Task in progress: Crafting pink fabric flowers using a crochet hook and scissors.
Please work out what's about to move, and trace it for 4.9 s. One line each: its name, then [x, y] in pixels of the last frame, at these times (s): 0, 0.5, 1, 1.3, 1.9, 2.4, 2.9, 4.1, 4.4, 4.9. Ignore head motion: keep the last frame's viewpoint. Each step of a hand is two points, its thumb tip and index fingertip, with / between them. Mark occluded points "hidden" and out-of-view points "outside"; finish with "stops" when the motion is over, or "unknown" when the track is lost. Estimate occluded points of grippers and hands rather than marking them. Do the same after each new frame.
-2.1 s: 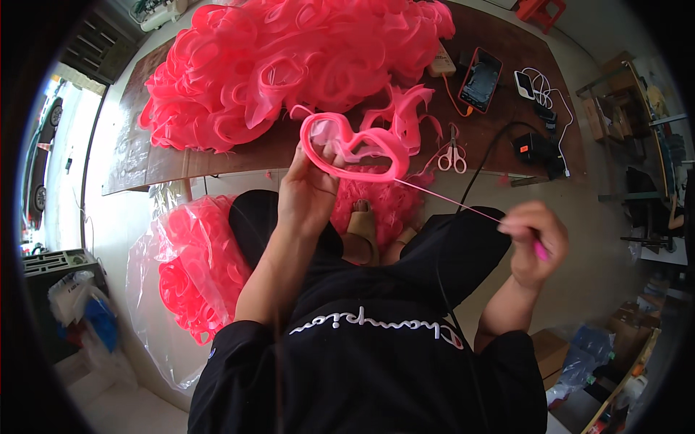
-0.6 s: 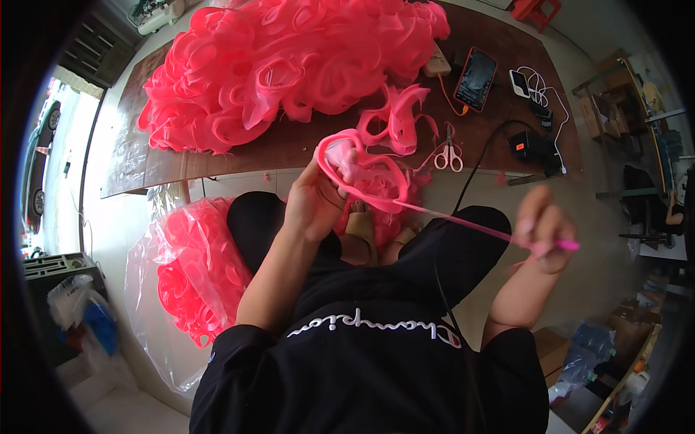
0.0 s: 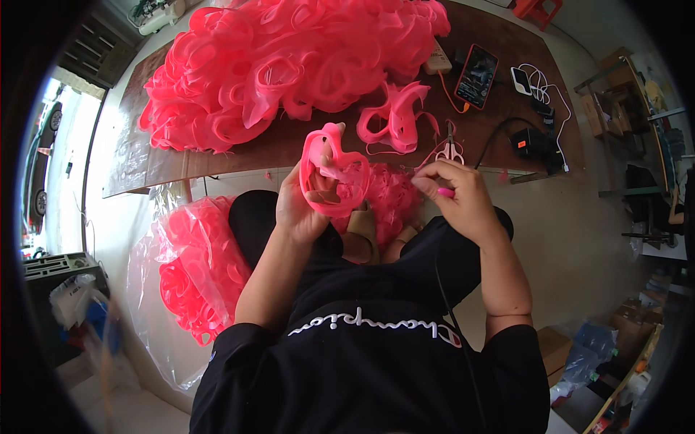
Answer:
pink goggle-shaped loop piece: [333, 171] [371, 159] [368, 167] [376, 172] [376, 189] [369, 176] [373, 176] [367, 173] [355, 166] [346, 150]
pink-handled crochet hook: [445, 192] [449, 193] [454, 194] [450, 186] [512, 169] [432, 204] [409, 208] [421, 191] [521, 186] [567, 194]
left hand: [306, 151]/[333, 126] [369, 200]/[349, 137] [362, 172]/[379, 157] [365, 180]/[383, 168] [381, 202]/[378, 160] [370, 187]/[385, 158] [377, 189]/[397, 164] [340, 179]/[364, 140] [295, 149]/[321, 116] [278, 148]/[298, 115]
right hand: [425, 183]/[426, 175] [394, 175]/[396, 154] [415, 179]/[421, 173] [401, 187]/[406, 183] [493, 150]/[485, 153] [399, 210]/[404, 191] [393, 214]/[390, 206] [402, 180]/[406, 176] [513, 169]/[502, 168] [550, 181]/[545, 180]

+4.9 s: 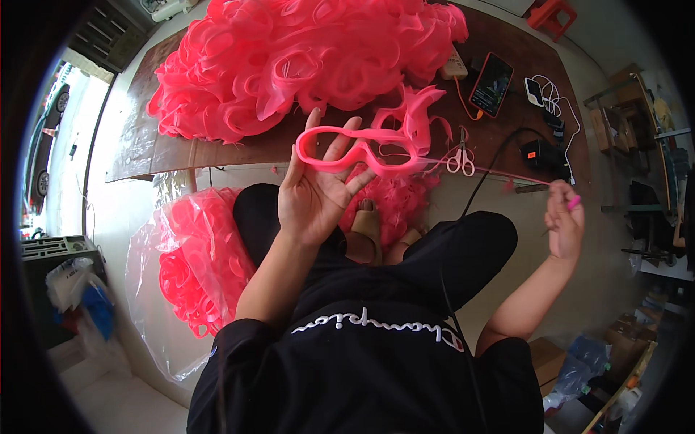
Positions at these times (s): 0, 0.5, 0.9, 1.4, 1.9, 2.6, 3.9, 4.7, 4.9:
pink goggle-shaped loop piece: [358, 151] [367, 196] [377, 224] [358, 168] [341, 166] [350, 167] hidden hidden hidden
pink loop piece with ragged edges: [412, 117] [412, 117] [412, 117] [412, 117] [412, 117] [412, 117] [437, 108] [408, 180] [387, 185]
pink-handled crochet hook: [571, 204] [444, 186] [415, 221] [487, 202] [513, 191] [471, 171] [504, 104] [490, 150] [480, 178]
left hand: [290, 145]/[311, 113] [295, 165]/[355, 138] [382, 190]/[386, 208] [317, 147]/[353, 135] [304, 150]/[312, 134] [310, 156]/[334, 128] [311, 206]/[305, 171] [372, 197]/[386, 149] [372, 188]/[380, 146]
right hand: [555, 191]/[550, 189] [412, 180]/[416, 173] [407, 205]/[409, 201] [463, 185]/[469, 184] [491, 175]/[494, 165] [452, 165]/[460, 152] [482, 83]/[473, 81] [469, 127]/[460, 131] [441, 161]/[444, 156]

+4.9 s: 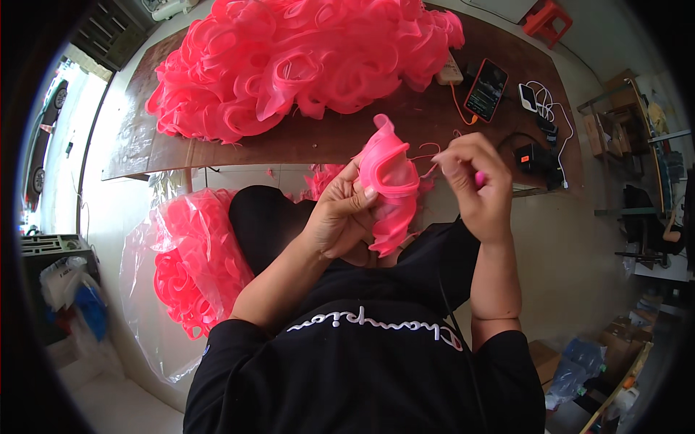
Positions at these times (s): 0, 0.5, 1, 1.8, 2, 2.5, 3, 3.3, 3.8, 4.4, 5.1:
pink loop piece with ragged edges: [389, 184] [387, 187] [393, 192] [397, 194] [392, 194] [403, 209] [412, 223] [411, 199] [402, 219] [401, 221] [401, 254]
pink-handled crochet hook: [480, 179] [442, 197] [446, 186] [440, 202] [420, 208] [446, 191] [476, 173] [463, 191] [427, 204] [419, 213] [412, 223]
left hand: [375, 186]/[383, 146] [373, 186]/[377, 153] [383, 189]/[388, 160] [383, 189]/[388, 160] [378, 189]/[382, 165] [385, 193]/[397, 191] [404, 204]/[410, 211] [387, 191]/[398, 191] [379, 181]/[402, 182] [372, 191]/[404, 190] [390, 218]/[420, 226]
right hand: [443, 162]/[445, 157] [405, 191]/[412, 184] [421, 179]/[432, 176] [407, 209]/[415, 192] [392, 209]/[402, 195] [415, 186]/[429, 188] [453, 158]/[452, 166] [441, 174]/[442, 178] [409, 190]/[416, 191] [427, 199]/[410, 183] [408, 224]/[406, 206]

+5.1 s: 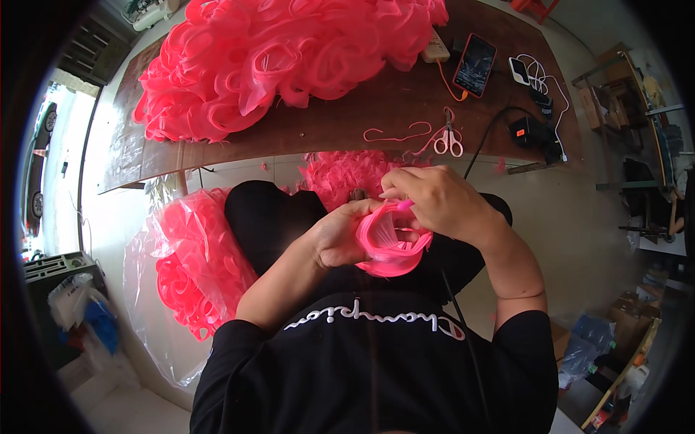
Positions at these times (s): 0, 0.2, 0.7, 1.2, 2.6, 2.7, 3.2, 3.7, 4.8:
pink loop piece with ragged edges: [392, 238] [394, 232] [372, 179] [378, 193] [372, 173] [384, 177] [388, 212] [359, 188] [372, 228]
pink-handled crochet hook: [404, 205] [416, 200] [589, 236] [488, 159] [483, 179] [471, 158] [425, 153] [532, 158] [394, 207]
left hand: [380, 201]/[413, 208] [377, 198]/[409, 203] [331, 155]/[368, 149] [341, 159]/[393, 154] [329, 146]/[377, 138] [337, 154]/[392, 151] [353, 192]/[404, 188] [320, 197]/[366, 168] [356, 182]/[387, 186]
right hand: [400, 206]/[396, 188] [406, 188]/[403, 176] [586, 219]/[571, 209] [452, 150]/[455, 143] [469, 171]/[466, 172] [441, 155]/[439, 148] [398, 169]/[401, 167] [554, 125]/[542, 127] [391, 194]/[386, 185]

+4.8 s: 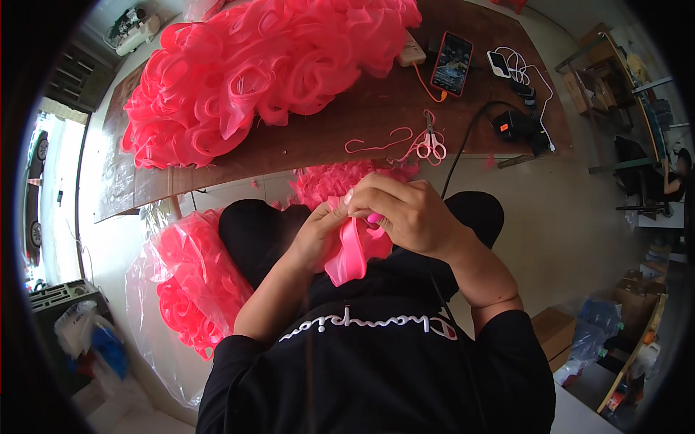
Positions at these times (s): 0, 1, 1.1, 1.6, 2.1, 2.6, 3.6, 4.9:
pink loop piece with ragged edges: [356, 241] [360, 207] [360, 208] [366, 213] [357, 192] [364, 197] [339, 173] [356, 187]
pink-handled crochet hook: [375, 219] [402, 217] [401, 216] [396, 221] [424, 289] [457, 184] [585, 166] [472, 144]
left hand: [336, 198]/[369, 198] [345, 191]/[384, 200] [345, 189]/[384, 198] [345, 190]/[383, 199] [316, 170]/[363, 163] [337, 199]/[371, 182] [267, 211]/[294, 167] [329, 244]/[348, 236]
right hand: [371, 207]/[364, 199] [394, 198]/[377, 185] [394, 197]/[377, 184] [387, 203]/[381, 191] [389, 273]/[392, 266] [427, 174]/[427, 144] [584, 146]/[579, 149] [454, 129]/[443, 147]

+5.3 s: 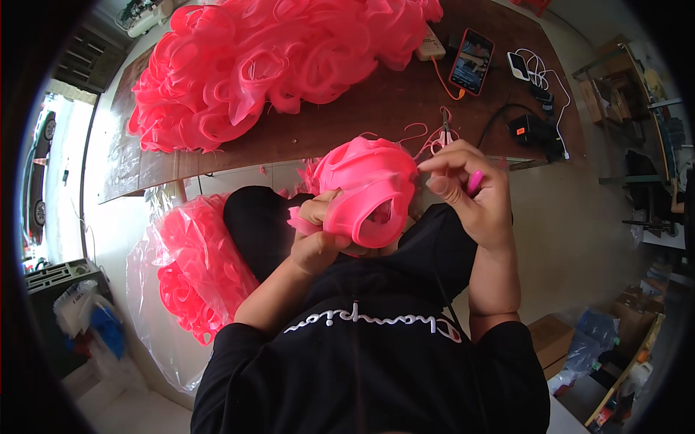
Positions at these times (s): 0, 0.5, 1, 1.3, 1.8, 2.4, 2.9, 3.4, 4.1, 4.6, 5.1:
pink loop piece with ragged edges: [364, 189] [365, 193] [369, 195] [370, 196] [369, 200] [342, 174] [354, 183] [362, 190] stops
pink-handled crochet hook: [475, 182] [443, 202] [459, 207] [449, 211] [463, 207] [475, 206] [428, 214] [446, 205] [416, 182] [407, 197] [413, 199]
left hand: [328, 239]/[356, 226] [334, 243]/[367, 225] [327, 239]/[379, 199] [341, 243]/[371, 225] [321, 235]/[384, 200] [285, 194]/[326, 143] [336, 190]/[351, 135] [350, 188]/[371, 162] [354, 191]/[365, 161] [363, 192]/[372, 173] [364, 194]/[373, 186]
right hand: [425, 184]/[428, 166] [416, 172]/[421, 177] [414, 189]/[412, 182] [416, 196]/[412, 190] [435, 181]/[435, 181] [439, 202]/[452, 196] [391, 218]/[391, 197] [393, 201]/[394, 193] [405, 189]/[391, 188] [378, 205]/[380, 204] [381, 202]/[382, 201]

